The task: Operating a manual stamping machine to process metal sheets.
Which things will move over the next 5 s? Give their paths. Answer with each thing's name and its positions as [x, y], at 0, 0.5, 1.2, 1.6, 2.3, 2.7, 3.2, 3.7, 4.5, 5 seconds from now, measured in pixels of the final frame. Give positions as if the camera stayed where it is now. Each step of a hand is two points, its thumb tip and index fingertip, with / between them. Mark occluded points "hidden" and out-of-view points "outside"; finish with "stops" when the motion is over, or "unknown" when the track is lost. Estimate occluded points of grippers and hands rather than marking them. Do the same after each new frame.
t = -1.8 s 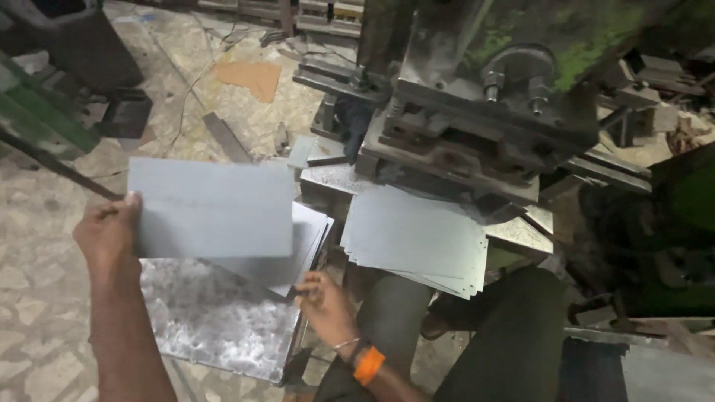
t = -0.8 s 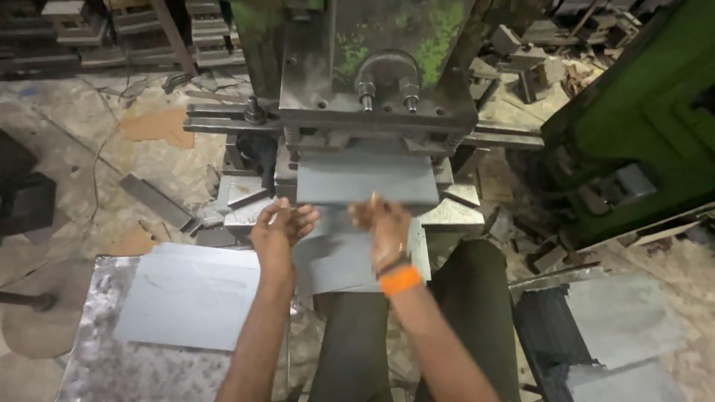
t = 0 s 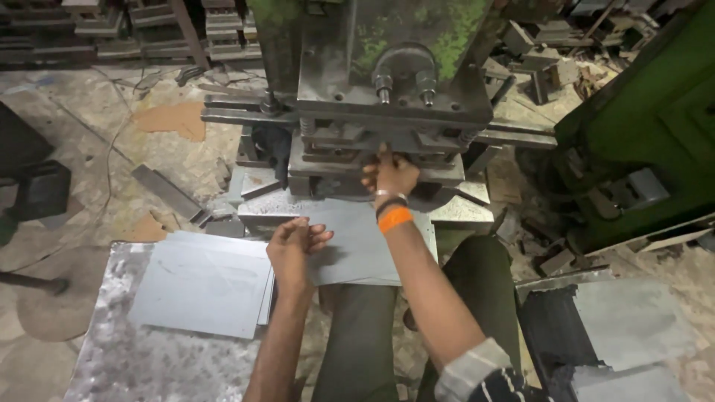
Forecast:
grey metal sheet: [387, 142] [382, 143] [378, 151] [380, 164] [364, 244] [362, 253] stops
grey metal sheet: [203, 287] [203, 287] [203, 287] [203, 287] [203, 287] [181, 296] [178, 295] [155, 297] [377, 193] [380, 183]
left hand: [302, 223]/[305, 220] [280, 234]/[282, 232] [173, 270]/[185, 265] [176, 263]/[136, 268] [104, 271]/[57, 244] [131, 281]/[106, 291] [135, 288]/[111, 306] [95, 282]/[74, 286] [316, 194]/[316, 189] [305, 182]/[317, 186]
right hand: [384, 148]/[379, 159] [383, 163]/[378, 167] [377, 160]/[375, 169] [392, 173]/[388, 179] [387, 276]/[383, 274] [368, 287]/[371, 311] [271, 332]/[236, 309] [273, 336]/[236, 310] [391, 227]/[388, 223] [390, 203]/[384, 215]

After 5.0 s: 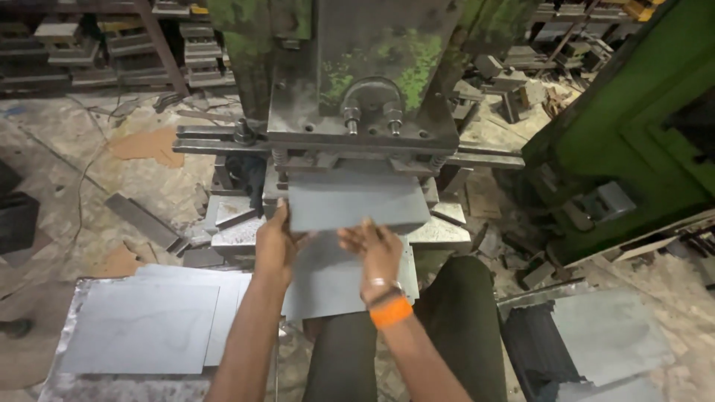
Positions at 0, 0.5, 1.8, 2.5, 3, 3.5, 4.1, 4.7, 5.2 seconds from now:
grey metal sheet: [357, 200] [362, 164] [355, 162] [361, 170] [354, 211] [343, 276] stops
grey metal sheet: [141, 326] [141, 326] [123, 317] [232, 275] [325, 257] [358, 185] [366, 160] [356, 168] [358, 176]
grey metal sheet: hidden hidden hidden hidden [166, 317] [166, 317] [166, 317] [166, 317] [148, 306]
left hand: [282, 200]/[296, 204] [321, 243]/[334, 242] [46, 332]/[44, 335] [154, 295]/[147, 287] [252, 266]/[249, 255] [286, 209]/[298, 211] [278, 233]/[285, 230] [141, 307]/[80, 331] [65, 314]/[59, 325]
right hand: [369, 220]/[363, 232] [364, 174]/[357, 173] [357, 176]/[350, 185] [366, 176]/[359, 172] [357, 305]/[351, 309] [360, 184]/[359, 201] [365, 169]/[359, 179] [361, 177]/[355, 189] [362, 179]/[357, 191]

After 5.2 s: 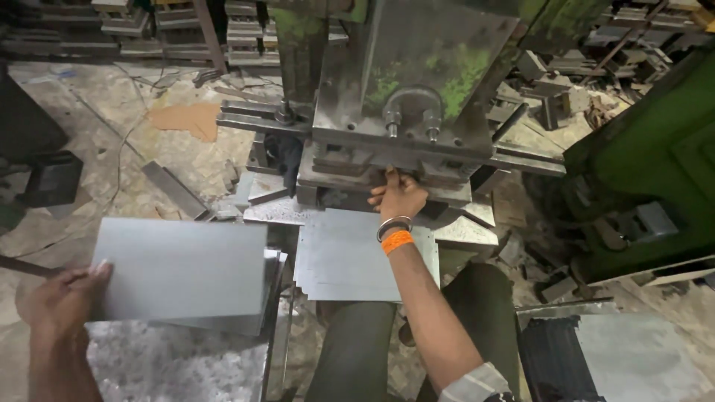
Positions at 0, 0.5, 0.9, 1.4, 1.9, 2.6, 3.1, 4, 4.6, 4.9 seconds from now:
grey metal sheet: [393, 163] [392, 173] [365, 261] stops
grey metal sheet: [181, 269] [291, 250] [373, 217] [386, 195] [391, 166] [400, 151] [391, 159] stops
grey metal sheet: hidden hidden [203, 286] [203, 286] [203, 286] [203, 286] [203, 286] [203, 286] [174, 300] [195, 299]
left hand: [103, 270]/[97, 279] [213, 250]/[206, 251] [307, 207]/[302, 210] [316, 201]/[308, 198] [323, 218]/[321, 218] [320, 229]/[318, 227] [233, 238]/[218, 231] [177, 243]/[134, 236] [127, 262]/[91, 285] [149, 265]/[119, 282]
right hand: [393, 168]/[386, 179] [391, 184]/[390, 192] [369, 273]/[374, 269] [382, 217]/[374, 230] [396, 166]/[387, 179] [394, 163]/[391, 176] [392, 173]/[391, 182] [395, 172]/[390, 181] [392, 172]/[388, 177] [396, 171]/[389, 173]

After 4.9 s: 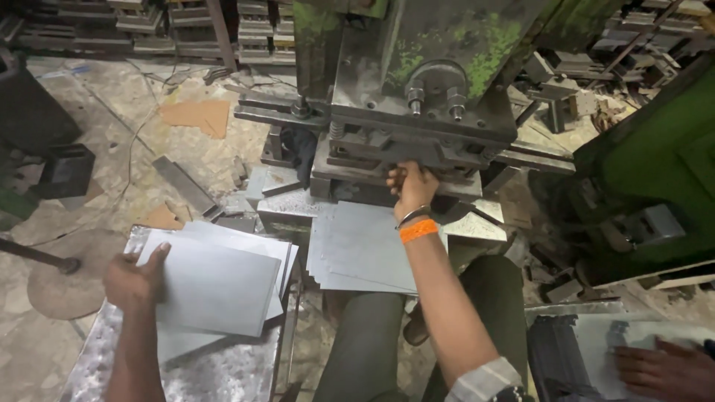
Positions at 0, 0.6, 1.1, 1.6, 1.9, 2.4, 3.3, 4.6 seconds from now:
grey metal sheet: [410, 154] [383, 256] stops
grey metal sheet: [208, 284] [220, 279] [224, 278] [208, 286] [186, 271] [382, 225] [409, 158] [415, 156]
left hand: [165, 248]/[136, 264] [186, 255]/[148, 267] [185, 259]/[158, 271] [165, 261]/[134, 269] [122, 265]/[101, 266] [323, 208]/[322, 205] [331, 223]/[340, 221] [316, 223]/[323, 222]
right hand: [409, 164]/[403, 166] [377, 281]/[378, 306] [274, 331]/[255, 297] [281, 336]/[254, 301] [286, 325]/[282, 286] [379, 280]/[388, 277] [409, 168]/[393, 168] [412, 165]/[407, 174]

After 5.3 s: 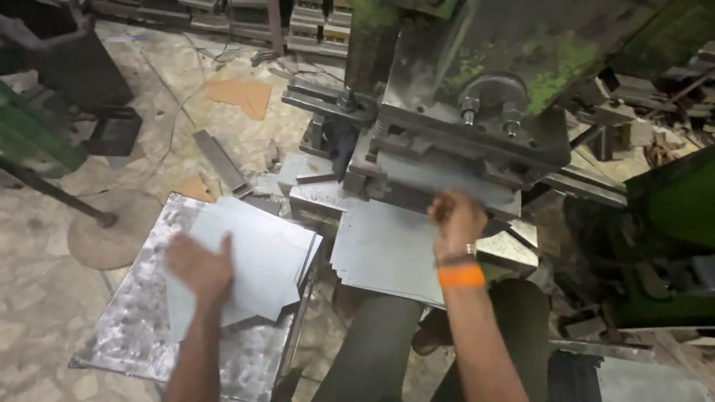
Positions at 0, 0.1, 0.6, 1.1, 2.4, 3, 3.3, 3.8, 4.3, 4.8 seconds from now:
grey metal sheet: [441, 182] [439, 199] [404, 253] stops
grey metal sheet: [240, 259] [227, 263] [224, 256] [216, 231] [443, 159] [446, 162] [451, 162] [444, 164] stops
grey metal sheet: hidden hidden hidden hidden [228, 262] [228, 262] [228, 262] [228, 262] [228, 262] [182, 262]
left hand: [227, 235]/[180, 236] [201, 232]/[156, 244] [182, 215]/[160, 228] [151, 197]/[141, 208] [357, 202]/[368, 209] [317, 205]/[327, 213] [284, 216]/[295, 223] [299, 215]/[310, 224] [263, 225]/[245, 217] [117, 260]/[106, 272]
right hand: [452, 195]/[449, 193] [449, 225]/[448, 228] [367, 293]/[365, 302] [291, 315]/[289, 282] [440, 163]/[427, 167] [445, 171]/[440, 179] [449, 174]/[444, 179] [444, 176]/[437, 180] [441, 179]/[439, 178] [435, 172]/[427, 179]

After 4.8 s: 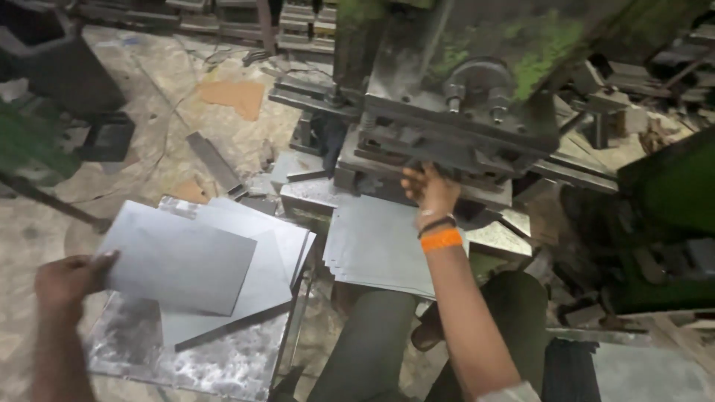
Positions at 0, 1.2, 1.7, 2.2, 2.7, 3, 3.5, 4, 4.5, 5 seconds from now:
grey metal sheet: [436, 155] [397, 246] [397, 246] [397, 246] [397, 246] [397, 246] [397, 246] hidden hidden hidden
grey metal sheet: [177, 259] [439, 160] [447, 147] [453, 153] [448, 159] [452, 160] [436, 176] [416, 251] stops
grey metal sheet: [229, 299] [229, 299] [229, 299] [229, 299] [227, 284] [223, 274] [227, 260] [226, 222] [433, 202] [443, 177]
left hand: [110, 259]/[100, 271] [363, 178]/[372, 182] [353, 207]/[359, 205] [284, 233]/[291, 227] [177, 315]/[163, 326] [164, 293]/[159, 289] [224, 237]/[180, 225] [153, 214]/[156, 221] [366, 181]/[369, 188] [346, 208]/[358, 215]
right hand: [430, 161]/[422, 168] [445, 170]/[437, 175] [451, 154]/[439, 162] [448, 170]/[440, 174] [446, 166]/[435, 175] [447, 167]/[439, 174] [441, 195]/[437, 194] [391, 290]/[383, 304] [441, 234]/[437, 242] [442, 189]/[438, 201]

